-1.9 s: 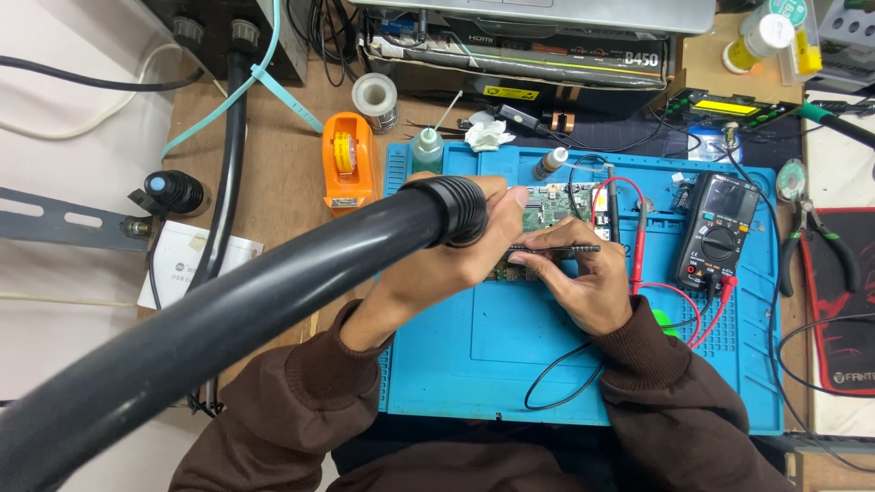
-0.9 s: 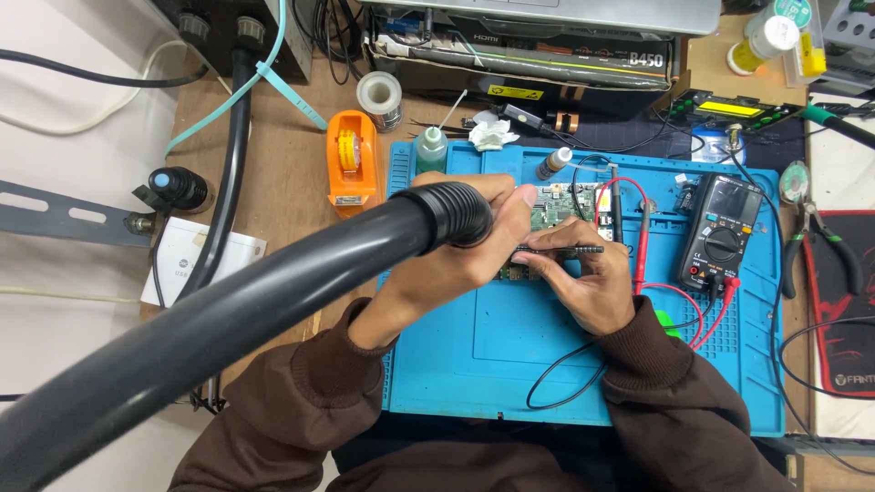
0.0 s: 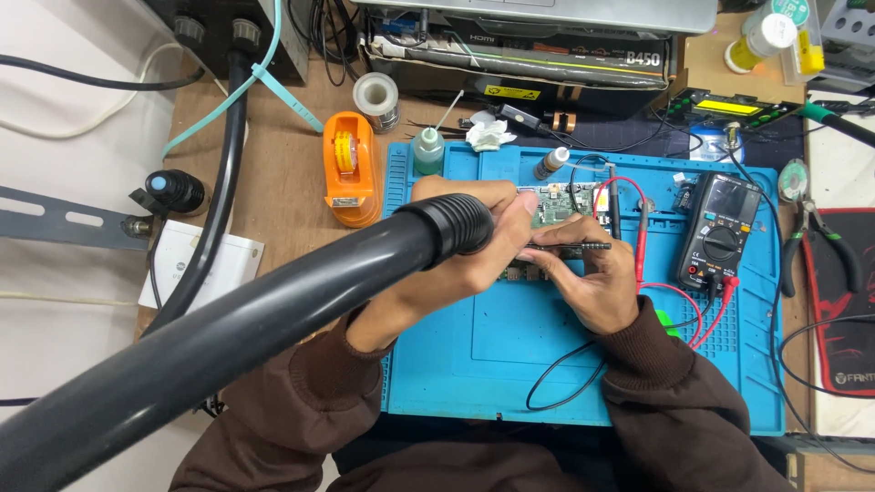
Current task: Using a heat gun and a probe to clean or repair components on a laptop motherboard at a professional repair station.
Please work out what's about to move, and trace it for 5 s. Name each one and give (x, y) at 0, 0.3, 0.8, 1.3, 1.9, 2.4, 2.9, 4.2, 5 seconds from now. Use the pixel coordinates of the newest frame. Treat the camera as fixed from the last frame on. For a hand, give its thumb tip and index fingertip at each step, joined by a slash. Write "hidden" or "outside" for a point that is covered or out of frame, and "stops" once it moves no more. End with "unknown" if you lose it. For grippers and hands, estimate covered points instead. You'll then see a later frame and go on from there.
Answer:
black hot air gun with hose: (469, 224) (467, 216) (470, 233) (468, 222) (459, 215) (331, 218) (269, 248) (449, 220) (441, 228)
black tweezers: (559, 246) (555, 247) (551, 249) (550, 250) (549, 249) (545, 219) (476, 193) (546, 250) (540, 251)
left hand: (535, 200)/(467, 249) (527, 196)/(456, 238) (534, 205)/(467, 248) (540, 200)/(464, 247) (524, 192)/(454, 237) (413, 174)/(388, 248) (345, 191)/(327, 276) (515, 198)/(448, 240) (508, 193)/(442, 244)
right hand: (526, 248)/(539, 240) (522, 252)/(537, 246) (521, 252)/(534, 243) (519, 253)/(532, 245) (516, 253)/(530, 247) (518, 231)/(536, 218) (452, 202)/(463, 192) (517, 261)/(539, 249) (510, 262)/(529, 248)

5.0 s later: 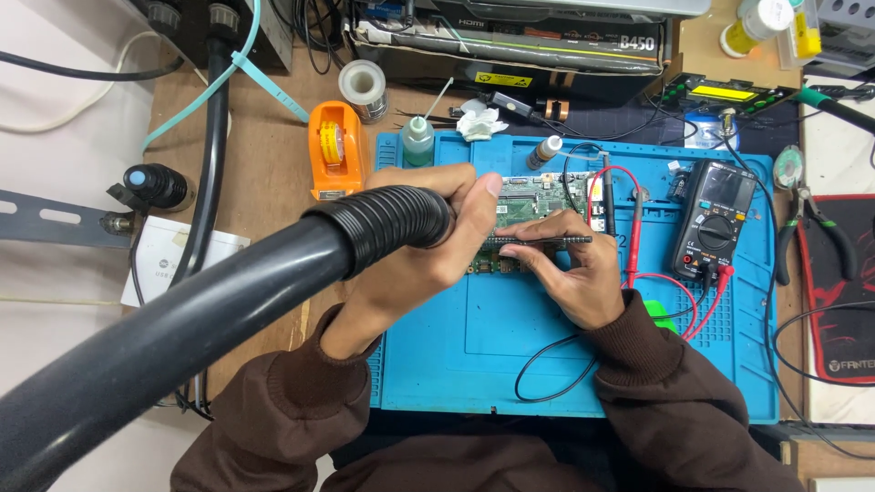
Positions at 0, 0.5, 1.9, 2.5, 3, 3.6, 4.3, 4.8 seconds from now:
black hot air gun with hose: (429, 217) (434, 212) (451, 208) (422, 212) (426, 216) (433, 219) stops
left hand: (499, 180)/(430, 234) (503, 182)/(437, 231) (513, 192)/(457, 231) (492, 189)/(430, 235) (494, 181)/(436, 245) (502, 188)/(440, 237) (498, 183)/(435, 237) (505, 183)/(444, 247)

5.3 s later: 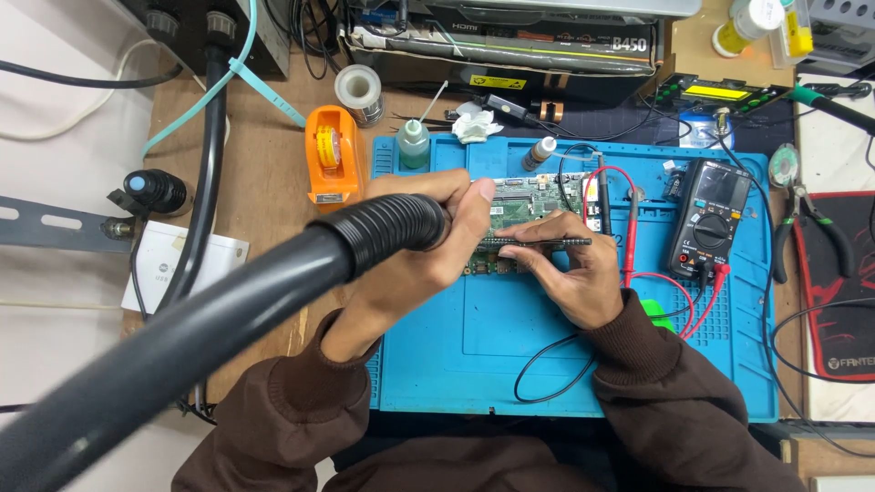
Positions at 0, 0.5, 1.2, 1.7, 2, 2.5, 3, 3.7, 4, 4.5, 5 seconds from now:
black hot air gun with hose: (427, 221) (425, 219) (434, 234) (430, 227) (429, 229) (429, 237) (412, 227) (185, 262) (188, 259) (383, 232) (401, 217)
black tweezers: (530, 242) (531, 242) (534, 242) (530, 242) (529, 243) (530, 245) (532, 241) (461, 188) (477, 184) (529, 238) (521, 239)
left hand: (496, 181)/(436, 249) (491, 183)/(440, 245) (502, 195)/(443, 245) (497, 192)/(433, 241) (494, 193)/(434, 244) (496, 196)/(435, 242) (478, 189)/(429, 244) (235, 193)/(246, 271) (243, 189)/(260, 270) (453, 188)/(399, 254) (467, 178)/(403, 238)
right hand: (504, 248)/(518, 238) (504, 246)/(520, 240) (503, 255)/(519, 240) (500, 257)/(520, 242) (499, 257)/(520, 244) (499, 259)/(518, 244) (504, 256)/(525, 242) (437, 196)/(448, 185) (451, 196)/(462, 179) (507, 250)/(525, 237) (496, 253)/(516, 235)

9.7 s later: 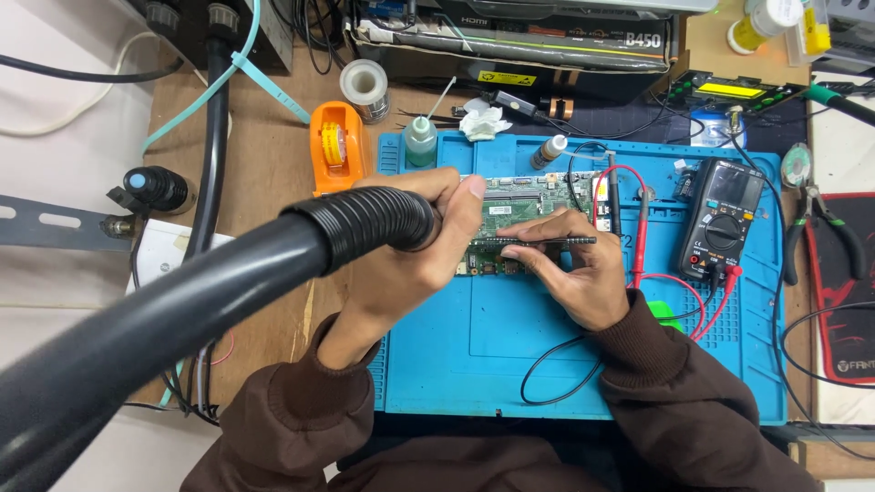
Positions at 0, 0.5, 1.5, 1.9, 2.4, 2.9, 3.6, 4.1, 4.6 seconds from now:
black hot air gun with hose: (417, 220) (410, 214) (299, 233) (191, 274) (236, 256) (427, 241) (413, 230) (414, 227) (422, 228)
black tweezers: (532, 241) (529, 241) (544, 226) (480, 189) (523, 192) (551, 234) (540, 239) stops
left hand: (482, 181)/(422, 242) (479, 175)/(421, 239) (364, 180)/(369, 249) (243, 196)/(268, 274) (301, 189)/(316, 267) (500, 200)/(433, 253) (479, 192)/(422, 254) (479, 187)/(419, 249) (488, 189)/(434, 251)
right hand: (504, 255)/(525, 240) (503, 254)/(524, 240) (517, 238)/(538, 227) (459, 197)/(469, 186) (496, 202)/(503, 185) (523, 248)/(544, 232) stops

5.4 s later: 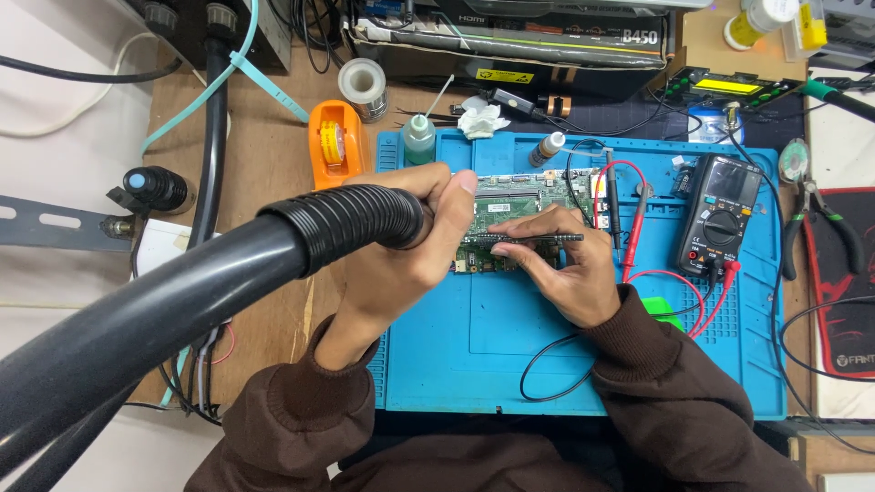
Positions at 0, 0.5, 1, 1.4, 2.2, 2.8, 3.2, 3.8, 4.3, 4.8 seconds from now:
black hot air gun with hose: (406, 219) (396, 218) (392, 218) (401, 225) (386, 221) (391, 219) (400, 225) (414, 224) (415, 219) (413, 210)
left hand: (472, 175)/(415, 238) (466, 172)/(412, 245) (460, 177)/(414, 246) (466, 177)/(410, 243) (458, 183)/(428, 257) (457, 173)/(409, 244) (469, 175)/(424, 250) (481, 176)/(434, 252) (482, 183)/(432, 246) (479, 173)/(429, 239)

